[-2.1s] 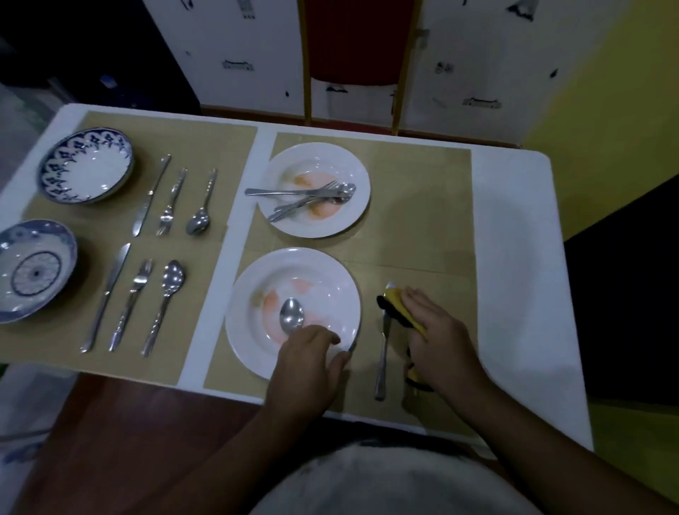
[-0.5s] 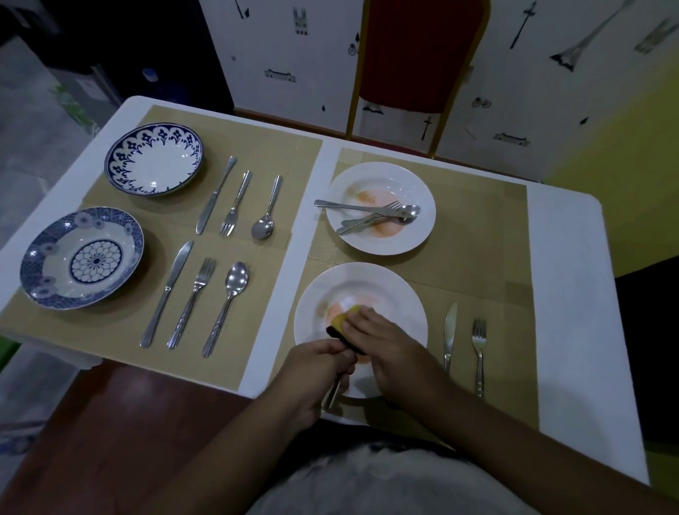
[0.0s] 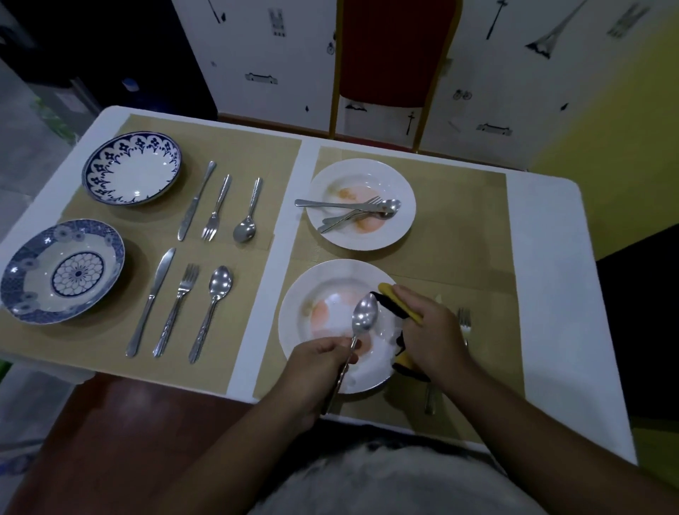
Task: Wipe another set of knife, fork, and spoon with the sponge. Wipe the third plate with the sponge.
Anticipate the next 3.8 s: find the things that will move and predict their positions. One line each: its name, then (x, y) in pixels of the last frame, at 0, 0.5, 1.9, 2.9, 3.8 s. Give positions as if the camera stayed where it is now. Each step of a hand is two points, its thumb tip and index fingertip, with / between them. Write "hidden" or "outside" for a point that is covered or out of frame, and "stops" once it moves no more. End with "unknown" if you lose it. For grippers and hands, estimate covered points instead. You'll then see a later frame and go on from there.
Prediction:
yellow and black sponge cloth: (401, 310) (528, 353) (527, 340) (348, 346) (351, 325)
large white plate: (343, 325) (343, 325) (343, 325) (347, 324) (384, 322)
metal spoon: (351, 345) (480, 358) (499, 356) stops
left hand: (353, 341)/(363, 348) (481, 351)/(479, 350) (492, 371)/(487, 328) (292, 325)/(304, 318) (315, 317)/(330, 313)
right hand: (411, 320)/(392, 283) (539, 368)/(534, 325) (542, 356)/(538, 316) (350, 362)/(337, 337) (361, 339)/(340, 319)

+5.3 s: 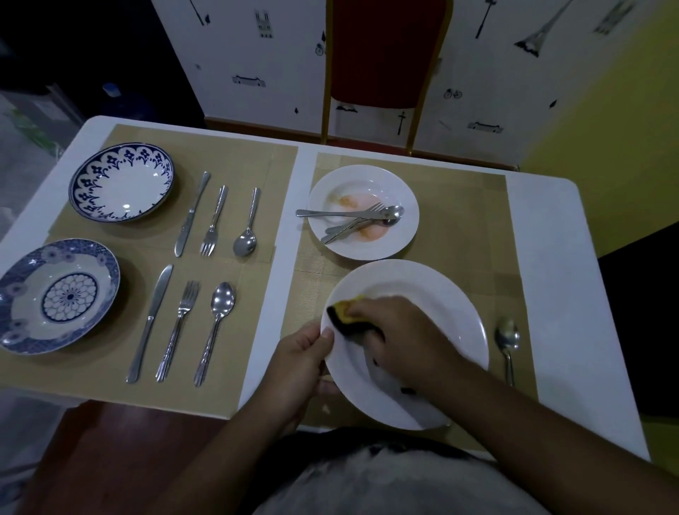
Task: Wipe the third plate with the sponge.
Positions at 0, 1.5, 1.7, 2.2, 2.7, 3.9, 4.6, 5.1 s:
yellow and black sponge cloth: (350, 319) (361, 339) (354, 336) (407, 283) (390, 253) (349, 328) (370, 355) (369, 341)
large white plate: (404, 343) (382, 305) (384, 297) (401, 328) (397, 322) (378, 319) (357, 337) (358, 340)
left hand: (329, 329)/(348, 328) (320, 314)/(338, 311) (321, 310)/(341, 309) (331, 330)/(346, 320) (327, 323)/(342, 315) (317, 323)/(331, 316) (305, 337)/(309, 335) (314, 351)/(311, 314)
right hand: (362, 327)/(340, 306) (373, 349)/(347, 320) (367, 352)/(338, 321) (418, 287)/(405, 257) (401, 269)/(387, 249) (363, 337)/(334, 321) (388, 369)/(362, 356) (384, 356)/(359, 335)

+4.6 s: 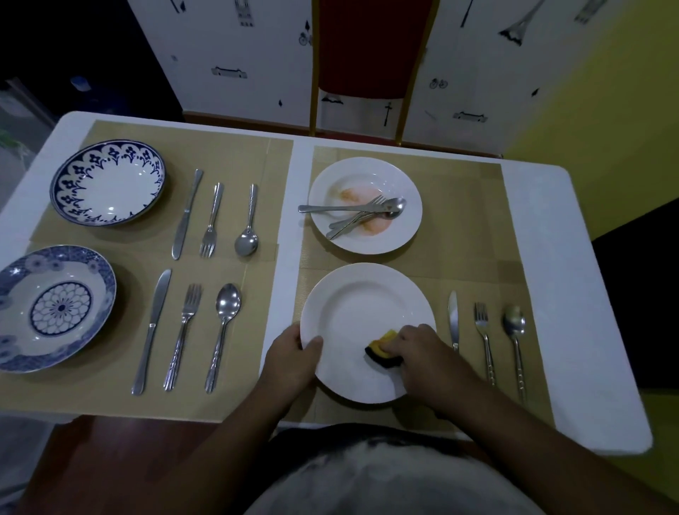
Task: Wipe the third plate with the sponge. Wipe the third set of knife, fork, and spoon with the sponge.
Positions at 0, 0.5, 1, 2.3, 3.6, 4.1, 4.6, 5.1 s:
yellow and black sponge cloth: (385, 349) (384, 335) (399, 370) (385, 218) (437, 212) (470, 240) (498, 260) (499, 255)
metal table knife: (344, 208) (344, 208) (344, 208) (349, 206) (392, 244) (433, 251) (455, 266) (457, 241)
left hand: (319, 335)/(321, 332) (330, 349)/(322, 311) (340, 373)/(335, 330) (336, 207)/(330, 208) (389, 256)/(396, 262) (439, 229)/(441, 237) (456, 258)/(470, 251) (464, 227)/(459, 225)
right hand: (404, 362)/(377, 351) (400, 349)/(373, 330) (417, 383)/(397, 380) (398, 216)/(386, 198) (444, 207)/(438, 185) (476, 233)/(474, 206) (506, 252)/(499, 226) (501, 240)/(491, 223)

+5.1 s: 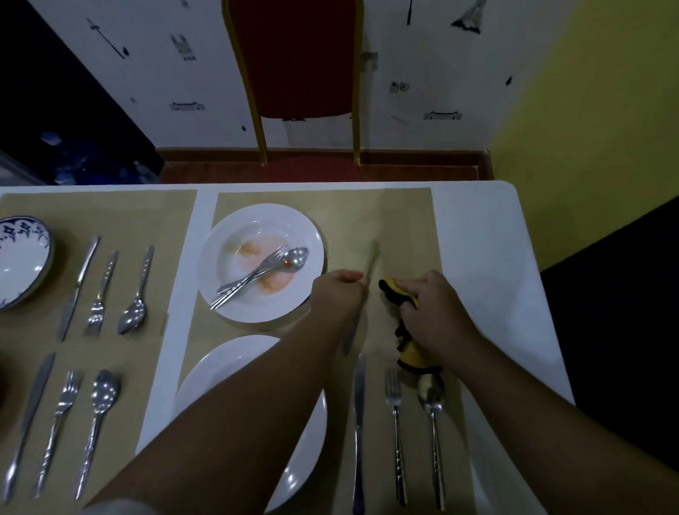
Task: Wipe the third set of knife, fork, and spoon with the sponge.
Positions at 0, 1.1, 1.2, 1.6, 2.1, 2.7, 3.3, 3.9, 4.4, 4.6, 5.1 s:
yellow and black sponge cloth: (405, 312) (393, 286) (393, 286) (344, 298) (268, 294) (235, 270) (242, 271) (287, 272) (370, 311) (406, 325) (429, 311)
metal table knife: (362, 295) (363, 281) (363, 280) (361, 274) stops
metal fork: (250, 277) (250, 277) (250, 277) (250, 277) (253, 275) (229, 297) (228, 288) (232, 306) (310, 319) (342, 359) (393, 296)
left hand: (367, 279)/(365, 275) (372, 308)/(364, 276) (368, 316)/(359, 282) (297, 332)/(298, 316) (231, 288)/(228, 290) (219, 295)/(232, 294) (211, 296)/(232, 301) (223, 313)/(229, 318) (306, 308)/(316, 320) (355, 330)/(356, 325) (399, 279)/(396, 284)
right hand: (406, 295)/(397, 272) (403, 298)/(395, 275) (405, 301)/(395, 277) (363, 316)/(347, 290) (284, 307)/(266, 282) (251, 284)/(233, 259) (257, 272)/(241, 240) (302, 267)/(283, 241) (387, 307)/(372, 275) (423, 321)/(408, 288) (445, 305)/(428, 280)

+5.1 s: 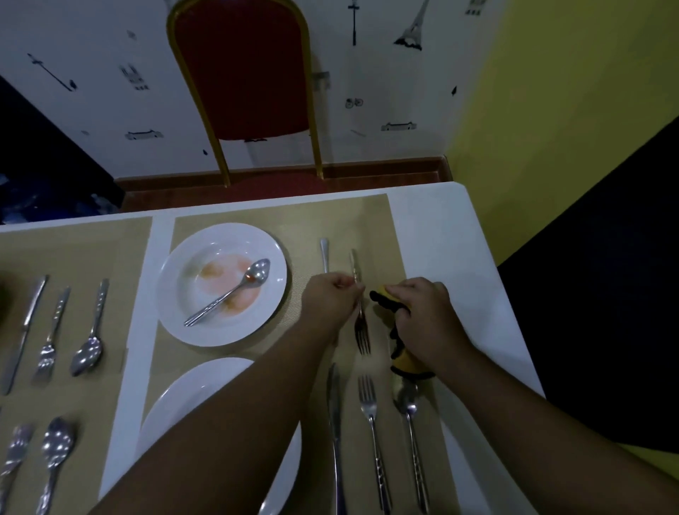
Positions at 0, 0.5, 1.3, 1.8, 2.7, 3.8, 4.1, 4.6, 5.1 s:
yellow and black sponge cloth: (394, 313) (385, 299) (294, 308) (240, 308) (206, 291) (243, 304) (240, 312) (343, 328) (422, 332)
metal fork: (359, 303) (354, 291) stops
metal spoon: (230, 292) (230, 292) (230, 292) (229, 292) (187, 310) (180, 329) (187, 321) (287, 338) (377, 311)
left hand: (362, 285)/(360, 291) (368, 321)/(360, 287) (266, 344)/(257, 326) (209, 305)/(207, 300) (174, 318)/(188, 317) (162, 338)/(180, 341) (171, 316)/(184, 334) (281, 320)/(293, 319) (377, 302)/(375, 307)
right hand: (408, 306)/(390, 283) (397, 309)/(383, 283) (309, 312)/(288, 286) (251, 315)/(234, 287) (218, 310)/(201, 287) (251, 296)/(230, 280) (254, 302)/(232, 277) (354, 316)/(339, 286) (429, 314)/(418, 289)

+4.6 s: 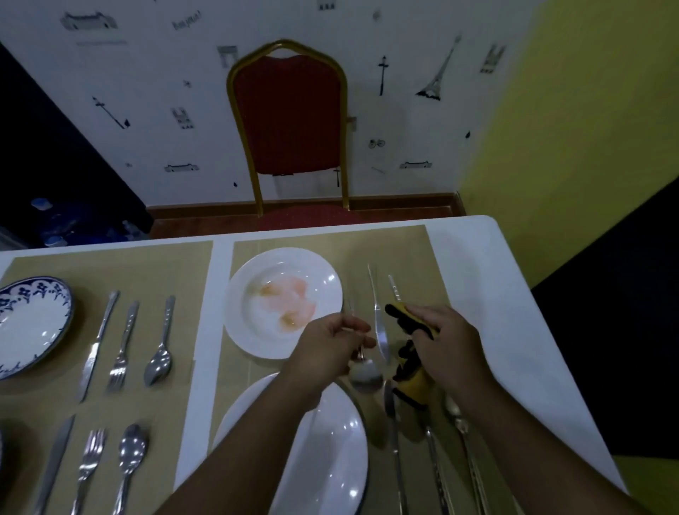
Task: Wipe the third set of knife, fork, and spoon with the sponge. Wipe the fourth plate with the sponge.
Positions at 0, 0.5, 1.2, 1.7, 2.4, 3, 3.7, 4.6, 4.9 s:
yellow and black sponge cloth: (411, 340) (477, 348) (467, 330) (467, 326) (338, 330) (286, 336) (277, 394) (251, 416) (218, 477)
white plate: (283, 303) (283, 303) (283, 303) (283, 303) (283, 303) (289, 299) (295, 338) (306, 456) (278, 444)
metal spoon: (360, 348) (430, 328) (436, 308) (436, 314) stops
left hand: (358, 330)/(367, 330) (431, 319)/(430, 324) (454, 330)/(440, 303) (424, 330)/(415, 297) (302, 347)/(280, 321) (248, 334)/(256, 321) (237, 389)/(254, 371) (200, 484)/(227, 469) (172, 471)/(206, 463)
right hand: (420, 329)/(405, 302) (482, 331)/(470, 308) (479, 332)/(464, 307) (481, 321)/(464, 300) (357, 333)/(330, 310) (305, 349)/(287, 327) (295, 411)/(276, 393) (260, 438)/(247, 410) (222, 510)/(202, 484)

